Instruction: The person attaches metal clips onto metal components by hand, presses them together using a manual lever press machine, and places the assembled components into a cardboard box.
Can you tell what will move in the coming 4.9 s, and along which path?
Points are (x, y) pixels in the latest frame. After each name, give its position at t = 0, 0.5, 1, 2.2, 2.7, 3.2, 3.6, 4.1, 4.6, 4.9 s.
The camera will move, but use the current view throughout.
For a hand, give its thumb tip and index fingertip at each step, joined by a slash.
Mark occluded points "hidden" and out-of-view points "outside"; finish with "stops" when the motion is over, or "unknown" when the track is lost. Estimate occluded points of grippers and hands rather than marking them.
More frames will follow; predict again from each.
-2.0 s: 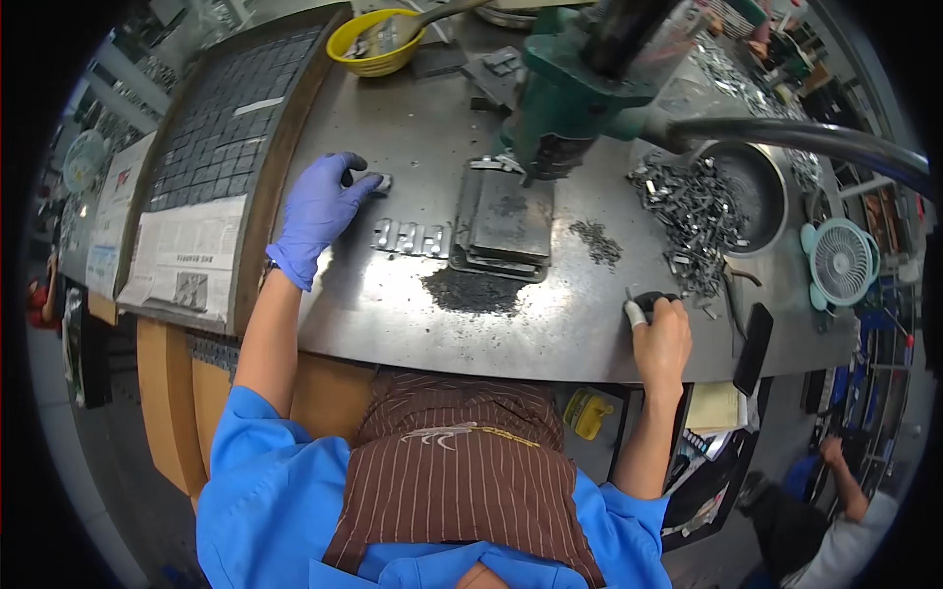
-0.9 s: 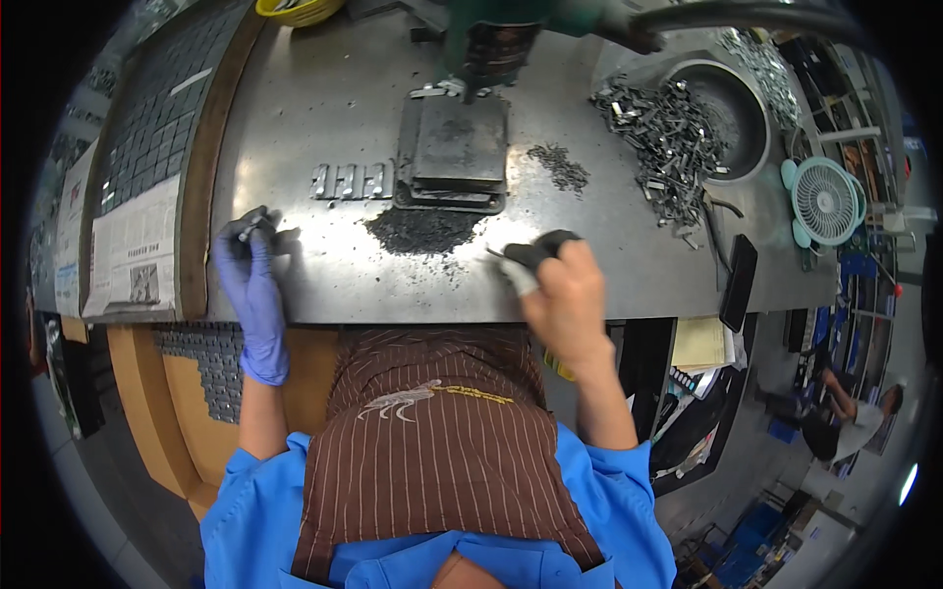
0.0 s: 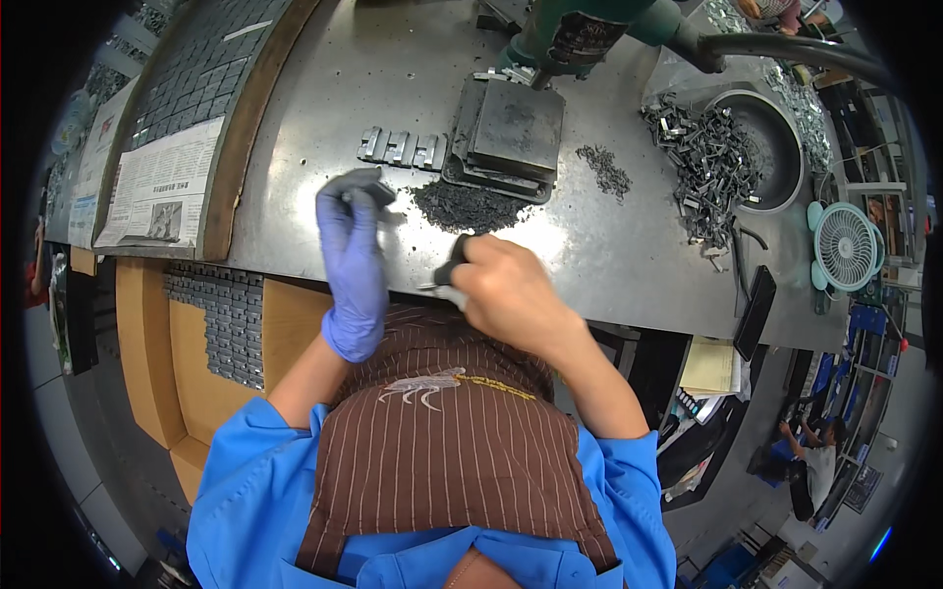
dark grey metal block component: (373, 191) (347, 191) (426, 206) (363, 186) (358, 195) (401, 203) (399, 200) (427, 192) (454, 197) (454, 201)
small bent metal clip: (429, 287) (484, 257) (478, 249) hidden (559, 200) (581, 209) (572, 225) (532, 191) (520, 193) (511, 193)
left hand: (359, 191)/(367, 177) (336, 186)/(346, 175) (414, 199)/(425, 188) (345, 176)/(356, 159) (344, 189)/(356, 177) (388, 194)/(397, 178) (393, 192)/(402, 178) (424, 187)/(432, 176) (457, 200)/(456, 193) (457, 204)/(456, 194)
right hand: (467, 288)/(470, 288) (503, 262)/(530, 261) (499, 266)/(514, 259) (574, 251)/(587, 262) (575, 226)/(581, 232) (583, 236)/(587, 240) (579, 248)/(591, 260) (540, 223)/(557, 227) (552, 236)/(548, 215) (545, 233)/(540, 216)

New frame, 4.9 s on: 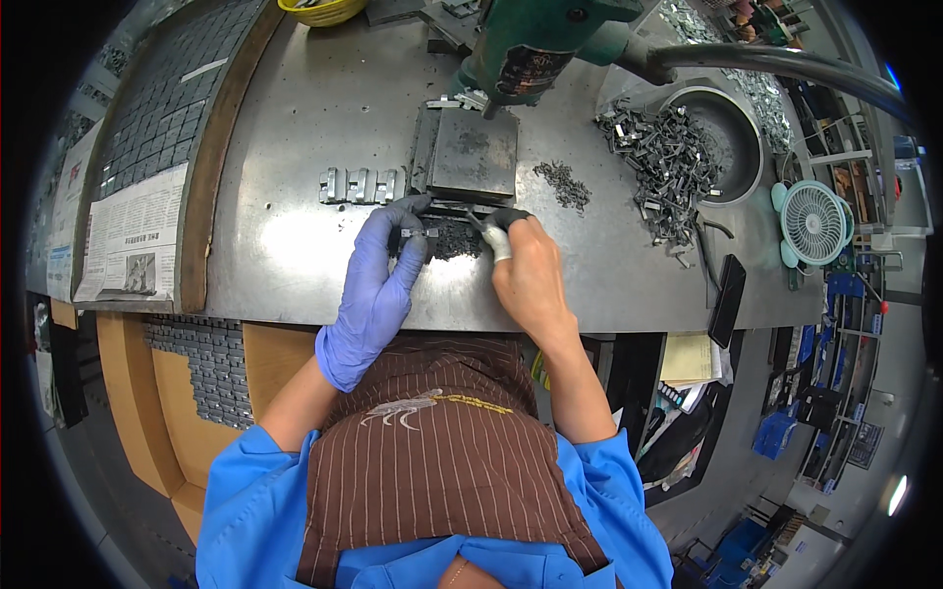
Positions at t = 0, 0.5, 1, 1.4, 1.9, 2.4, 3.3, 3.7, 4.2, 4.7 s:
dark grey metal block component: (418, 234) (403, 236) (404, 236) (428, 247) (416, 250) (331, 211) (278, 246) (267, 209) hidden hidden
small bent metal clip: (473, 218) (440, 232) (463, 237) (516, 259) hidden hidden hidden (567, 240) hidden hidden
left hand: (422, 237)/(420, 227) (406, 240)/(405, 227) (403, 246)/(406, 223) (423, 258)/(427, 236) (411, 265)/(419, 236) (333, 231)/(329, 204) (288, 242)/(285, 230) (267, 210)/(260, 193) (256, 203)/(256, 193) (255, 201)/(262, 182)
right hand: (509, 253)/(504, 237) (478, 262)/(476, 256) (495, 261)/(494, 255) (531, 278)/(540, 266) (541, 287)/(550, 269) (534, 258)/(547, 244) (531, 271)/(527, 266) (564, 261)/(569, 246) (566, 272)/(564, 264) (567, 269)/(566, 266)

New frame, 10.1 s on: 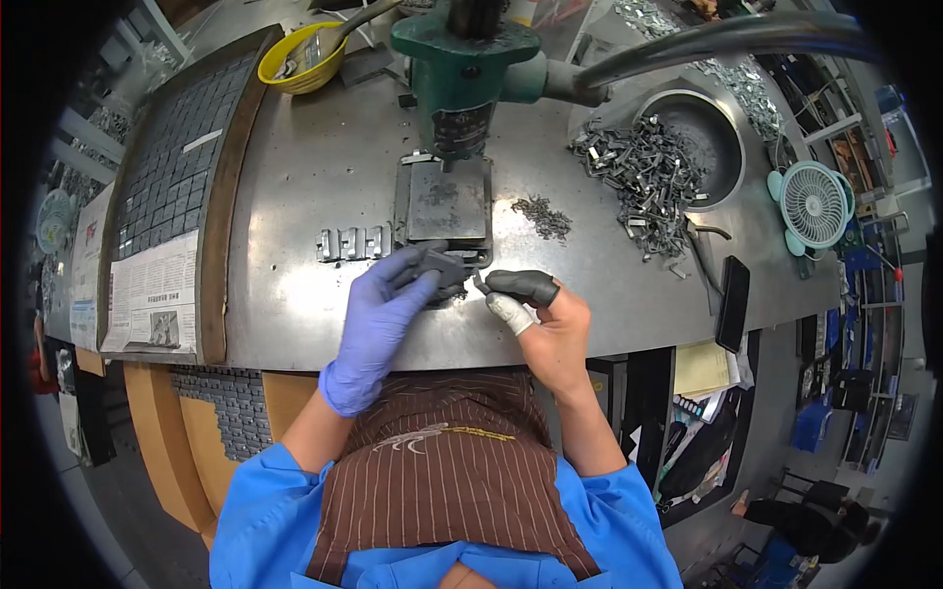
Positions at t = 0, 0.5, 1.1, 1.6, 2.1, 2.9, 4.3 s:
dark grey metal block component: (443, 269) (462, 285) (477, 284) (451, 279) (424, 276) (452, 214) (456, 182)
small bent metal clip: (479, 281) (466, 289) (480, 279) (453, 276) (426, 274) (457, 212) (462, 181)
press lever with red knob: (729, 38) (729, 38) (729, 38) (729, 38) (729, 38) (729, 38) (675, 153)
left hand: (434, 276)/(433, 248) (465, 299)/(465, 262) (473, 300)/(469, 266) (456, 291)/(450, 266) (428, 287)/(424, 261) (460, 231)/(449, 198) (460, 197)/(454, 162)
right hand: (494, 302)/(494, 279) (485, 312)/(477, 288) (487, 307)/(493, 270) (556, 268)/(561, 255) (582, 262)/(576, 252) (481, 208)/(498, 190) (814, 425)/(769, 416)

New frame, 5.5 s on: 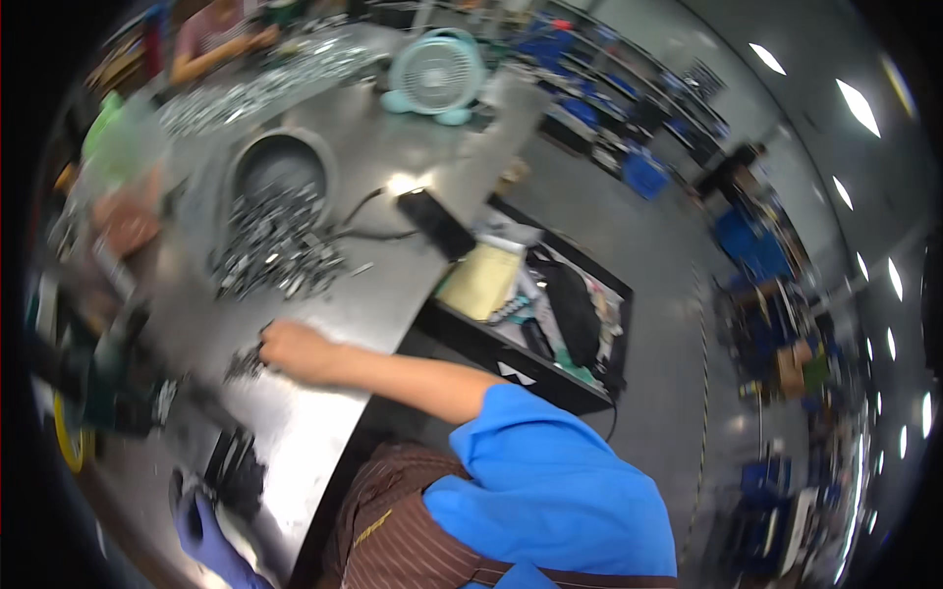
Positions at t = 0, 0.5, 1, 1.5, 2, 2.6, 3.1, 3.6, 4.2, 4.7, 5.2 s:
dark grey metal block component: (194, 490) (194, 471) (194, 448) (200, 441) (200, 438) (181, 413) (175, 419) (197, 541) hidden hidden hidden
small bent metal clip: hidden hidden hidden (199, 438) hidden hidden hidden (196, 538) hidden hidden hidden
press lever with red knob: hidden (87, 274) (87, 274) (87, 274) (87, 274) (122, 200) (160, 370) (180, 153) stops
left hand: (194, 505)/(185, 491) (181, 464)/(162, 449) (203, 452)/(183, 436) (209, 444)/(186, 435) (211, 443)/(189, 433) (190, 423)/(169, 417) (188, 422)/(167, 415) (208, 548)/(185, 538) (225, 524)/(177, 497) (227, 519)/(191, 493) (226, 504)/(203, 491)
right hand: (265, 372)/(269, 367) (277, 360)/(276, 355) (254, 366)/(253, 343) (205, 428)/(194, 414) (221, 419)/(198, 424) (167, 167)/(130, 117) (291, 471)/(311, 476) (249, 266)/(224, 260) (353, 279)/(356, 274) (340, 297)/(338, 297) (338, 311)/(349, 299)

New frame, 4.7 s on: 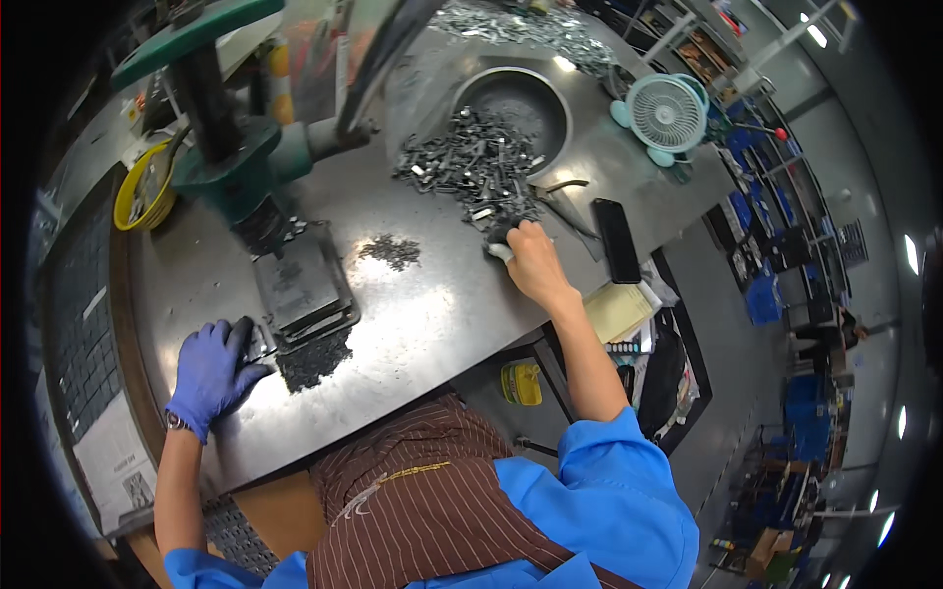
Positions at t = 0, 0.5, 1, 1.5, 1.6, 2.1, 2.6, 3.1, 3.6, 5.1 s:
row of assembled clip components: (255, 345) (267, 348) (259, 488) (215, 543) (220, 548) (236, 577) hidden hidden hidden hidden
dark grey metal block component: hidden hidden hidden hidden hidden hidden hidden hidden (132, 366) (301, 344)
small bent metal clip: (489, 244) hidden hidden hidden hidden hidden hidden hidden hidden (388, 301)
left hand: (265, 372)/(243, 326) (276, 358)/(258, 332) (272, 504)/(250, 500) (220, 548)/(213, 551) (224, 547)/(216, 549) (229, 571)/(235, 574) (213, 543)/(211, 540) (113, 465)/(111, 464) (133, 370)/(127, 355) (296, 352)/(285, 324)
right hand: (512, 251)/(511, 249) (502, 260)/(520, 257) (509, 241)/(523, 230) (509, 238)/(525, 227) (510, 236)/(527, 225) (513, 239)/(528, 229) (513, 242)/(522, 233) (508, 247)/(520, 235) (508, 252)/(524, 247) (407, 315)/(402, 300)

